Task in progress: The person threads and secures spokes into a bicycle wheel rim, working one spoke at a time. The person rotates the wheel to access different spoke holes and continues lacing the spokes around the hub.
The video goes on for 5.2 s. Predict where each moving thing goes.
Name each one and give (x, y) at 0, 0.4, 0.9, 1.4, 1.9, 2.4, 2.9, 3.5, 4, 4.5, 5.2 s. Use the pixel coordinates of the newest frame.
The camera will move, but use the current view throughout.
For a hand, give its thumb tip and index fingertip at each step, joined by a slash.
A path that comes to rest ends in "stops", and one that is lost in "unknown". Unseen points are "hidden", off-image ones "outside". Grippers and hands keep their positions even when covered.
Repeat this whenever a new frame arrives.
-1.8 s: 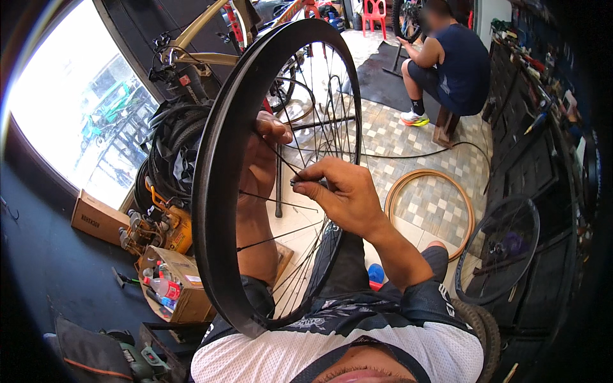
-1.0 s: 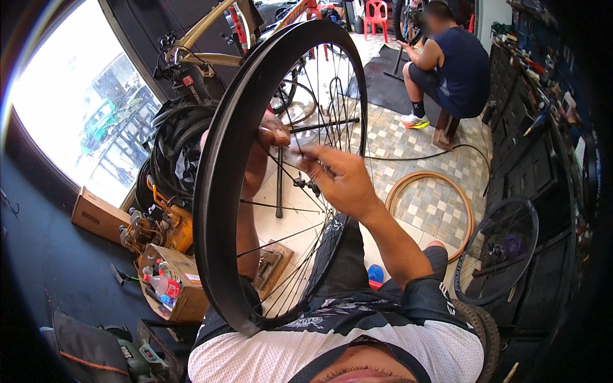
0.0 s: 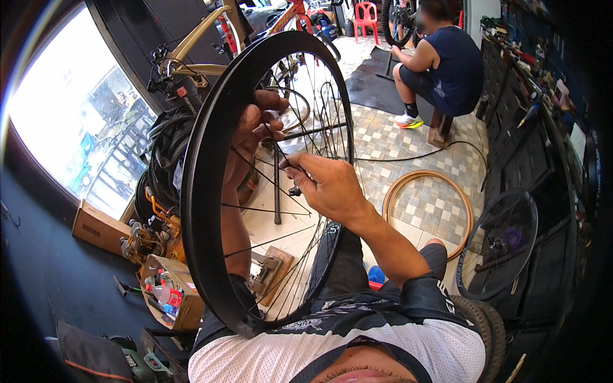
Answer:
left hand: (243, 106)/(269, 99) (243, 108)/(263, 95) (248, 101)/(266, 95) (242, 103)/(259, 93) (244, 101)/(263, 87) (251, 96)/(269, 87) (204, 131)/(208, 122) (184, 192)/(184, 181) (245, 188)/(249, 185) (272, 186)/(271, 190) (288, 187)/(283, 190)
right hand: (291, 172)/(289, 160) (293, 171)/(292, 159) (297, 169)/(299, 160) (321, 180)/(321, 171) (306, 155)/(310, 144) (287, 155)/(291, 146) (309, 165)/(308, 162) (325, 181)/(318, 173) (325, 191)/(324, 181) (332, 194)/(333, 187) (332, 187)/(334, 186)

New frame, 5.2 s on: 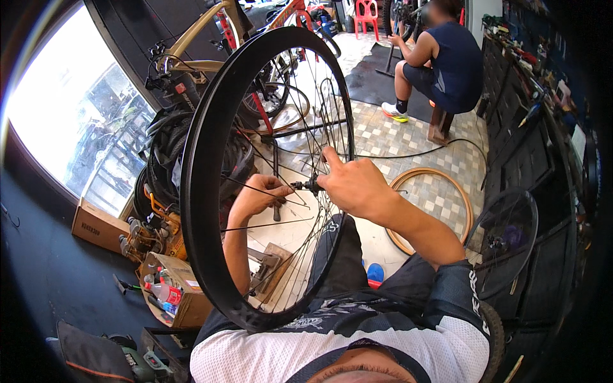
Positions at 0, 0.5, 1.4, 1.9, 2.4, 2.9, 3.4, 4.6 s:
left hand: (288, 185)/(283, 188) (240, 102)/(260, 81) (225, 110)/(240, 88) (228, 100)/(248, 83) (235, 96)/(255, 81) (237, 97)/(256, 81) (235, 111)/(257, 87) (231, 113)/(262, 85)
right hand: (333, 185)/(334, 185) (334, 194)/(334, 186) (384, 190)/(390, 182) (303, 160)/(303, 146) (295, 161)/(300, 147) (283, 153)/(288, 146) (280, 154)/(285, 142) (288, 143)/(281, 127)

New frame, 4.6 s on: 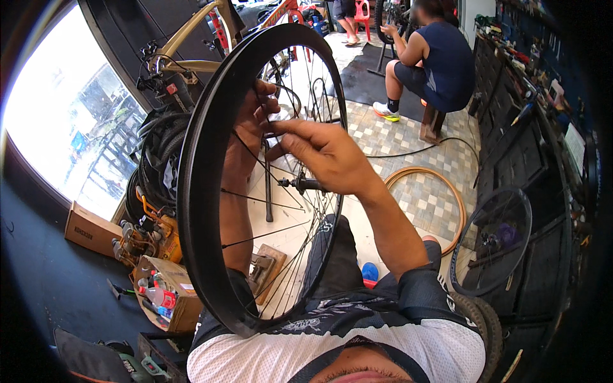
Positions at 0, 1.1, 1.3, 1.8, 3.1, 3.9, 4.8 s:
black bicycle wheel: (263, 179) (274, 178) (274, 177) (274, 174) stops
thin black spoke: (266, 169) (270, 170) (265, 179) (279, 164) (278, 163) (273, 165) (272, 167)
left hand: (224, 114)/(256, 85) (168, 258)/(233, 211) (178, 195)/(219, 194) (224, 179)/(239, 141) (239, 168)/(255, 143) (254, 168)/(257, 143) (236, 174)/(246, 143)
right hand: (282, 144)/(274, 128) (306, 185)/(308, 173) (308, 196)/(316, 182) (302, 188)/(312, 174) (287, 175)/(304, 172) (282, 178)/(295, 168) (280, 180)/(292, 169)

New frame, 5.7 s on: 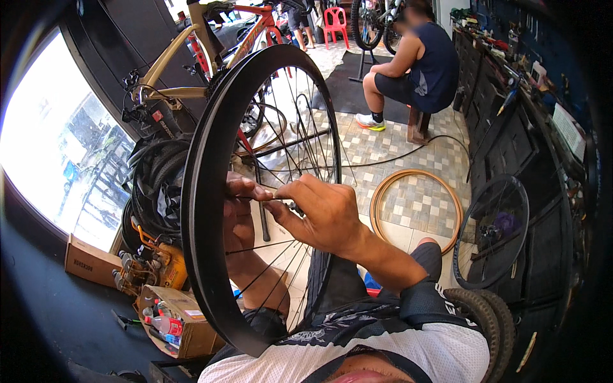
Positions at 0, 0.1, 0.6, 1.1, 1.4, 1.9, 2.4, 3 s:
thin black spoke: (261, 199) (261, 199) (259, 199) (260, 203) (274, 172) hidden hidden hidden
left hand: (225, 209)/(232, 183) (226, 208)/(231, 183) (231, 206)/(226, 186) (233, 203)/(221, 172) (227, 204)/(217, 175) (218, 208)/(232, 176) (242, 141)/(250, 124) (242, 123)/(259, 133)
right hand: (272, 207)/(284, 196) (272, 207)/(284, 197) (269, 207)/(281, 198) (271, 207)/(288, 211) (289, 169)/(301, 168) (277, 167)/(292, 158) (276, 156)/(289, 155) (282, 160)/(295, 160)

